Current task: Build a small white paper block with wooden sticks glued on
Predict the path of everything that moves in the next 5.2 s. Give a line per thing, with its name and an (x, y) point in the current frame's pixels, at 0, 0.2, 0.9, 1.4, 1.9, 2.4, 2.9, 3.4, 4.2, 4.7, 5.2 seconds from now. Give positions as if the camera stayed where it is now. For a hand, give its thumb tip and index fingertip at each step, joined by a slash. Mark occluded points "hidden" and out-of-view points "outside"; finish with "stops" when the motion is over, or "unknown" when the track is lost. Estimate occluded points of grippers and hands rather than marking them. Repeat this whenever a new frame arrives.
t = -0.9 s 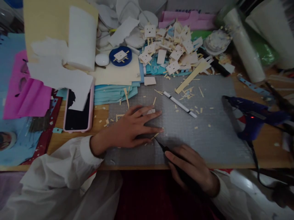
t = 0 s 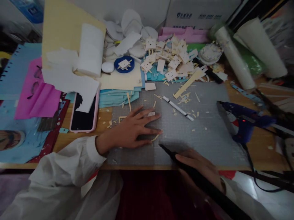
black utility knife: (200, 180) (230, 178) (230, 162) (206, 170) (213, 155) (212, 155) (193, 158) (195, 160) (191, 164) (176, 160) (171, 157)
short thin wooden stick: (157, 136) (157, 137) (156, 146) (169, 147) (186, 131) (184, 131) (166, 144) (157, 143) (148, 130) (151, 129) (151, 129)
short thin wooden stick: (153, 141) (154, 140) (156, 148) (158, 156) hidden hidden hidden hidden hidden hidden hidden
left hand: (151, 142)/(162, 133) (151, 142)/(161, 134) (158, 149)/(159, 150) (159, 149)/(161, 146) (140, 116)/(144, 111) (143, 115)/(147, 109) (159, 143)/(158, 141) (150, 141)/(148, 146) (143, 147)/(147, 137) (154, 152)/(154, 136) (152, 151)/(154, 143)
right hand: (182, 166)/(177, 157) (204, 159)/(207, 147) (201, 142)/(209, 129) (177, 149)/(190, 139) (188, 138)/(205, 128) (188, 137)/(202, 126) (172, 147)/(174, 139) (173, 144)/(177, 135) (171, 149)/(175, 136) (165, 151)/(159, 138) (164, 152)/(156, 138)

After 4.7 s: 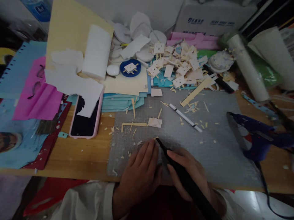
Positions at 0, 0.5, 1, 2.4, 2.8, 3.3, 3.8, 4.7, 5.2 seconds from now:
black utility knife: (185, 178) (178, 173) (178, 172) (225, 174) (206, 147) (220, 129) stops
short thin wooden stick: (155, 139) (155, 138) (155, 139) (146, 141) (139, 154) (148, 168) (155, 154) (167, 129) (170, 124)
left hand: (159, 165)/(158, 146) (157, 165)/(158, 154) (156, 165)/(157, 158) (141, 159)/(145, 158) (138, 161)/(129, 154) (146, 171)/(135, 164) (160, 173)/(152, 168) (165, 132)/(153, 127) (158, 122)/(154, 119)
right hand: (171, 166)/(166, 153) (169, 166)/(162, 152) (168, 166)/(162, 152) (210, 156)/(216, 142) (215, 146)/(204, 127) outside outside/(232, 203) (172, 130)/(171, 130) (176, 122)/(173, 125)

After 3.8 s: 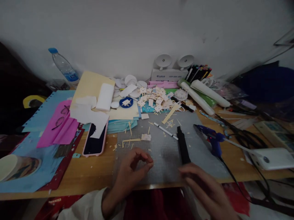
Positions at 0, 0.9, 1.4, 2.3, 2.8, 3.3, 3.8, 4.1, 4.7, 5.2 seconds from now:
small white paper block: (146, 137) (146, 137) (147, 137) (154, 139) (153, 139) (152, 142) (151, 141) (147, 136) stops
short thin wooden stick: (146, 150) (151, 135) (154, 135) (155, 134) hidden hidden hidden (155, 134) stops
short thin wooden stick: hidden hidden hidden hidden hidden (152, 151) (152, 151) (152, 151) (152, 151) (158, 140)
left hand: (151, 163)/(145, 160) (150, 138)/(143, 135) (147, 133)/(145, 132) (148, 139)/(147, 139) (150, 140)/(149, 144) (138, 127)/(138, 129) (151, 145)/(149, 137) (146, 140)/(145, 136) (136, 126)/(139, 128) (123, 120)/(127, 124)
right hand: (201, 189)/(195, 177) (154, 136)/(155, 137) (157, 132)/(157, 135) (157, 134)/(157, 135) (157, 136)/(157, 137) (154, 136)/(155, 138) (155, 136)/(155, 137) (158, 131)/(159, 135) (156, 153)/(158, 151) (159, 139)/(158, 139)

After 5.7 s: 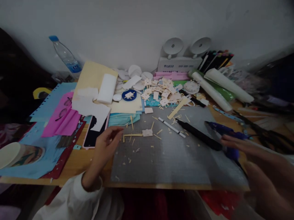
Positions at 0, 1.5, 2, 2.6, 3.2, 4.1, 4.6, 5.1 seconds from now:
black utility knife: (199, 135) (199, 135) (199, 135) (199, 135) (199, 135) (212, 142) (204, 178) (188, 171)
long flat wooden strip: (133, 135) (118, 122) (152, 168) (164, 158) (163, 160) (168, 157) stops
left hand: (122, 132)/(123, 129) (113, 129)/(114, 129) (140, 172)/(144, 171) (130, 158)/(134, 155) (154, 161)/(159, 158) (162, 152)/(166, 154) (161, 166)/(163, 152) (165, 165)/(165, 150)
right hand: (239, 163)/(228, 146) (229, 182)/(227, 166) (161, 170)/(160, 174) (174, 161)/(177, 173) (212, 163)/(209, 169) (211, 146)/(205, 133) (206, 187)/(195, 161) (194, 178)/(180, 157)

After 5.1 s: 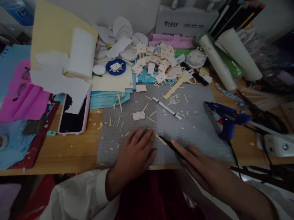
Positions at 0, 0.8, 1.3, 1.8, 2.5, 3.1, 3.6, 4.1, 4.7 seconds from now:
black utility knife: (179, 154) (185, 156) (192, 160) (198, 151) (206, 137) stops
long flat wooden strip: (160, 139) (160, 139) (160, 138) (161, 139) (167, 146) (150, 157) (144, 150) (142, 152) (143, 166)
left hand: (155, 149)/(156, 134) (155, 149)/(156, 133) (154, 149)/(156, 134) (157, 143)/(157, 135) (161, 147)/(158, 149) (149, 159)/(149, 161) (144, 155)/(144, 158) (143, 156)/(142, 158) (143, 167)/(146, 171)
right hand: (185, 160)/(172, 141) (198, 164)/(170, 142) (205, 170)/(177, 148) unknown

